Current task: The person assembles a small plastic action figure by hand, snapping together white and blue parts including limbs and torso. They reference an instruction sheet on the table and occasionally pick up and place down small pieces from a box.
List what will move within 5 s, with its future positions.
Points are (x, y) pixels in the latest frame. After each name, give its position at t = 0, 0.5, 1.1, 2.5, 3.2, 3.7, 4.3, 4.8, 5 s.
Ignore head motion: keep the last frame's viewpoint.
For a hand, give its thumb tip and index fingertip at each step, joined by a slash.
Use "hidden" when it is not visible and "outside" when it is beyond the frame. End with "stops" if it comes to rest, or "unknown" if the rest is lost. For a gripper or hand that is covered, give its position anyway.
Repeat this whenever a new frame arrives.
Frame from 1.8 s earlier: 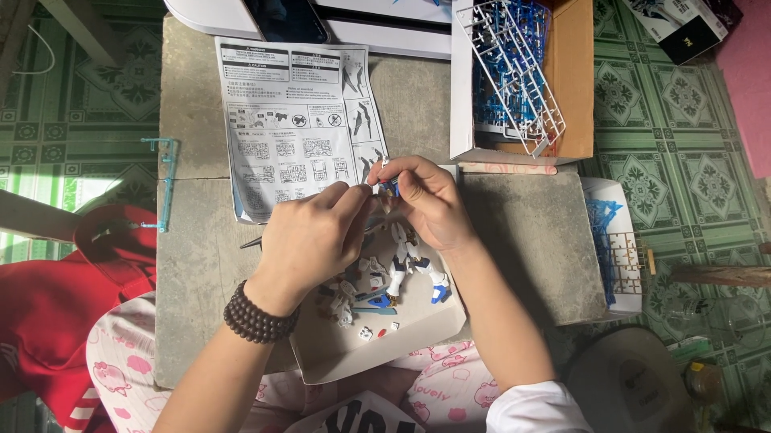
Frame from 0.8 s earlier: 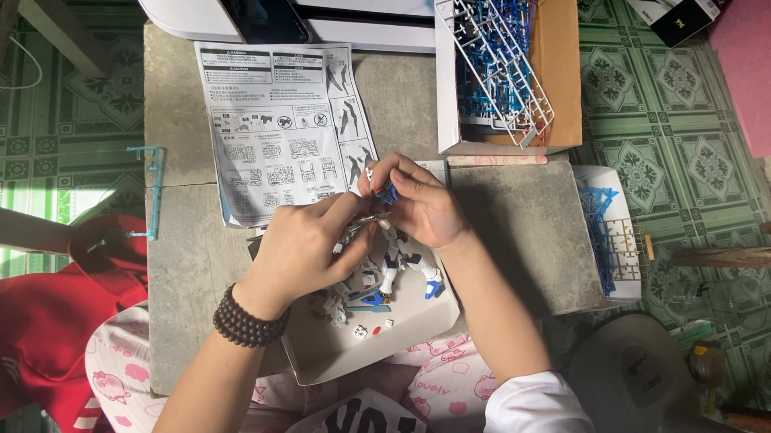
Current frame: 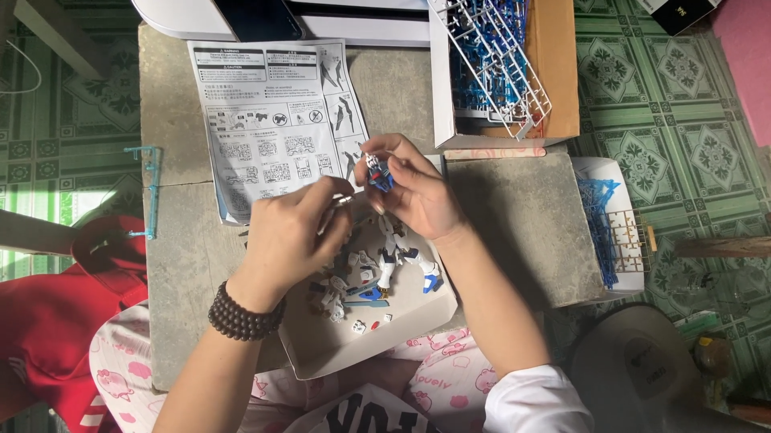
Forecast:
blue figure torso: (379, 176) (366, 180) (365, 188) (357, 180) (388, 152) (384, 155) (378, 159) (378, 165) (374, 171)
small metal clippers: (341, 202) (320, 185) (334, 191) (337, 194) (354, 218) (348, 226) (356, 225) stops
left hand: (344, 207)/(338, 203) (320, 191)/(326, 175) (347, 195)/(345, 175) (345, 193)/(335, 192) (355, 224)/(342, 216) (354, 233)/(337, 213) (337, 190)/(324, 157) (348, 199)/(332, 181) (351, 190)/(340, 150)
right hand: (395, 158)/(369, 148) (383, 164)/(352, 147) (376, 167)/(363, 164) (360, 193)/(345, 167) (405, 156)/(383, 126) (403, 154)/(376, 133) (396, 153)/(368, 135) (398, 149)/(373, 147) (394, 156)/(377, 160)

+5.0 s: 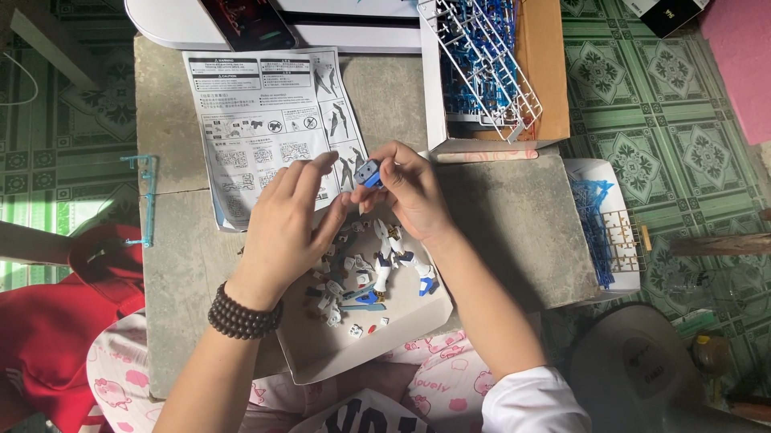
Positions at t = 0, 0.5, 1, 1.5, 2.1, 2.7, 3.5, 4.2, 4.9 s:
blue figure torso: (369, 174) (355, 185) (350, 191) (348, 193) (342, 182) (352, 182) (349, 192) (347, 187) (348, 182)
left hand: (346, 194)/(335, 155) (350, 199)/(348, 162) (352, 201)/(354, 166) (353, 203)/(351, 171) (355, 198)/(341, 151) (346, 200)/(342, 177) (343, 191)/(338, 181) (335, 191)/(330, 196) (350, 192)/(332, 179)
right hand: (388, 160)/(372, 164) (370, 178)/(360, 178) (360, 196)/(359, 186) (365, 186)/(357, 185) (346, 207)/(344, 165) (350, 199)/(344, 160) (366, 188)/(344, 176) (352, 199)/(349, 172) (362, 189)/(350, 165)

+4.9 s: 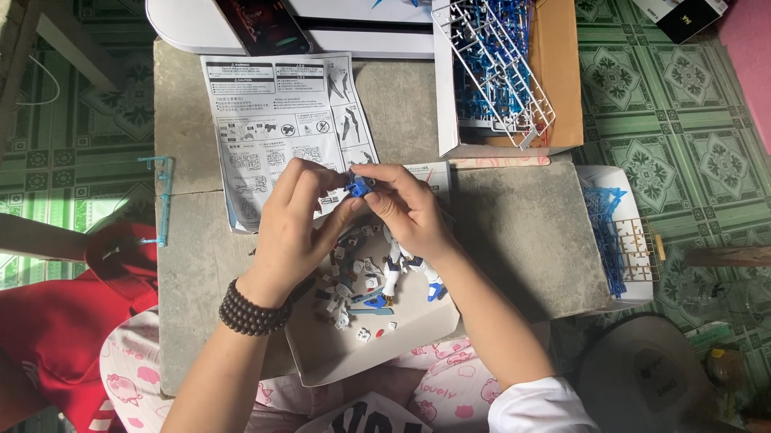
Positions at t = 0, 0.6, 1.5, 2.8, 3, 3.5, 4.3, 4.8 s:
blue figure torso: (357, 188) (354, 188) (361, 202) (360, 209) (361, 212) (365, 215) (354, 209) (350, 201)
left hand: (358, 197)/(340, 184) (349, 200)/(345, 169) (359, 212)/(357, 191) (356, 222)/(353, 199) (357, 224)/(355, 201) (358, 229)/(356, 206) (347, 219)/(348, 201) (355, 217)/(355, 176)
right hand: (370, 194)/(358, 170) (370, 201)/(367, 177) (352, 208)/(375, 200) (354, 209)/(368, 201) (352, 212)/(368, 204) (347, 226)/(374, 212) (348, 226)/(363, 201) (361, 213)/(364, 194)

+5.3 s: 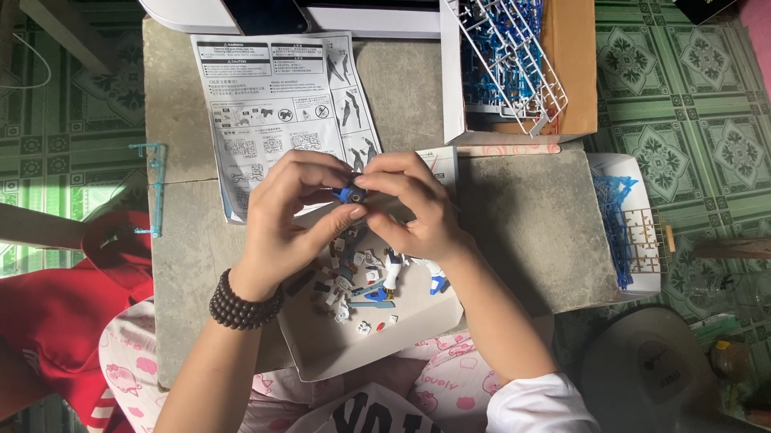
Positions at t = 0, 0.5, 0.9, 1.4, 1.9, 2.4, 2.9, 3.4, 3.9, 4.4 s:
blue figure torso: (349, 194) (355, 197) (353, 213) (354, 227) (358, 232) (350, 220) (331, 194) (309, 180) (314, 186) (308, 196)
left hand: (360, 207)/(338, 181) (363, 214)/(340, 183) (364, 230)/(345, 201) (361, 246)/(352, 218) (360, 254)/(354, 229) (356, 238)/(351, 218) (324, 190)/(331, 181) (293, 156)/(313, 173) (295, 166)/(320, 185) (299, 166)/(314, 184)
right hand: (359, 203)/(357, 181) (356, 207)/(361, 186) (355, 224)/(359, 208) (354, 236)/(362, 227) (361, 249)/(374, 239) (363, 237)/(376, 232) (360, 236)/(364, 228) (349, 240)/(345, 230) (346, 250)/(348, 237) (350, 242)/(350, 230)

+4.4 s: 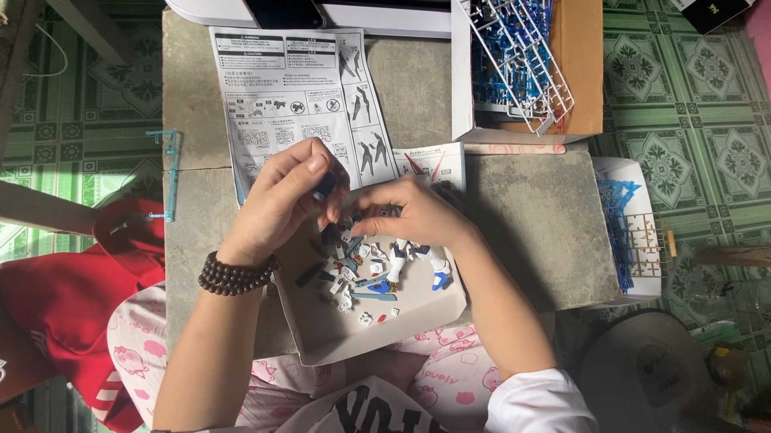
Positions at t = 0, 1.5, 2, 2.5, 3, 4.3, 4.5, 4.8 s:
blue figure torso: (324, 185) hidden hidden hidden hidden (355, 193) (357, 193) (355, 182)
left hand: (317, 156)/(330, 175) (359, 196)/(358, 188) (357, 194)/(358, 193) (351, 200)/(353, 203) (328, 168)/(356, 174) (376, 213)/(356, 160) (378, 211)/(353, 155) (371, 199)/(351, 165)
right hand: (361, 233)/(361, 222) (371, 189)/(366, 186) (369, 192)/(358, 175) (365, 207)/(370, 210) (372, 205)/(377, 220) (378, 190)/(368, 195) (382, 185)/(368, 194) (385, 182)/(370, 179)

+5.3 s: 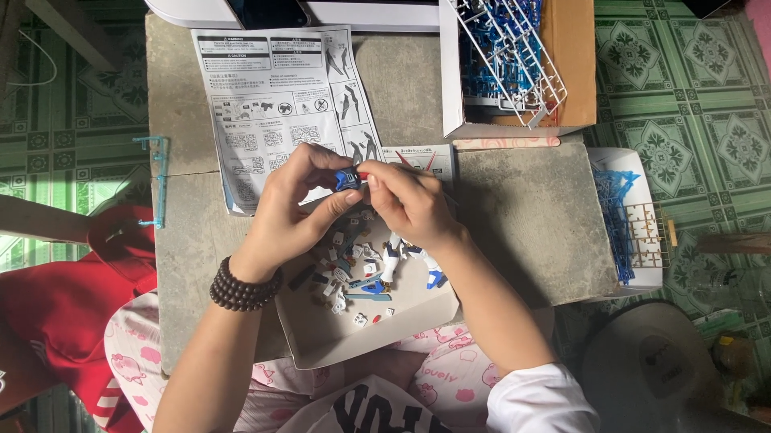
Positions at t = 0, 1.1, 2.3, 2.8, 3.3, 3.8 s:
blue figure torso: (347, 180) (321, 185) hidden hidden hidden hidden
tiny red plastic part: (363, 176) (356, 174) (353, 178) (355, 188) (352, 192) (349, 196)
left hand: (355, 195)/(345, 166) (345, 176)/(352, 178) (350, 184)/(355, 182) (349, 190)/(355, 191) (339, 192)/(345, 210) (316, 185)/(326, 193)
right hand: (375, 178)/(357, 167) (370, 173)/(354, 169) (364, 176)/(353, 170) (362, 181)/(361, 187) (357, 190)/(356, 189) (352, 202)/(351, 198)

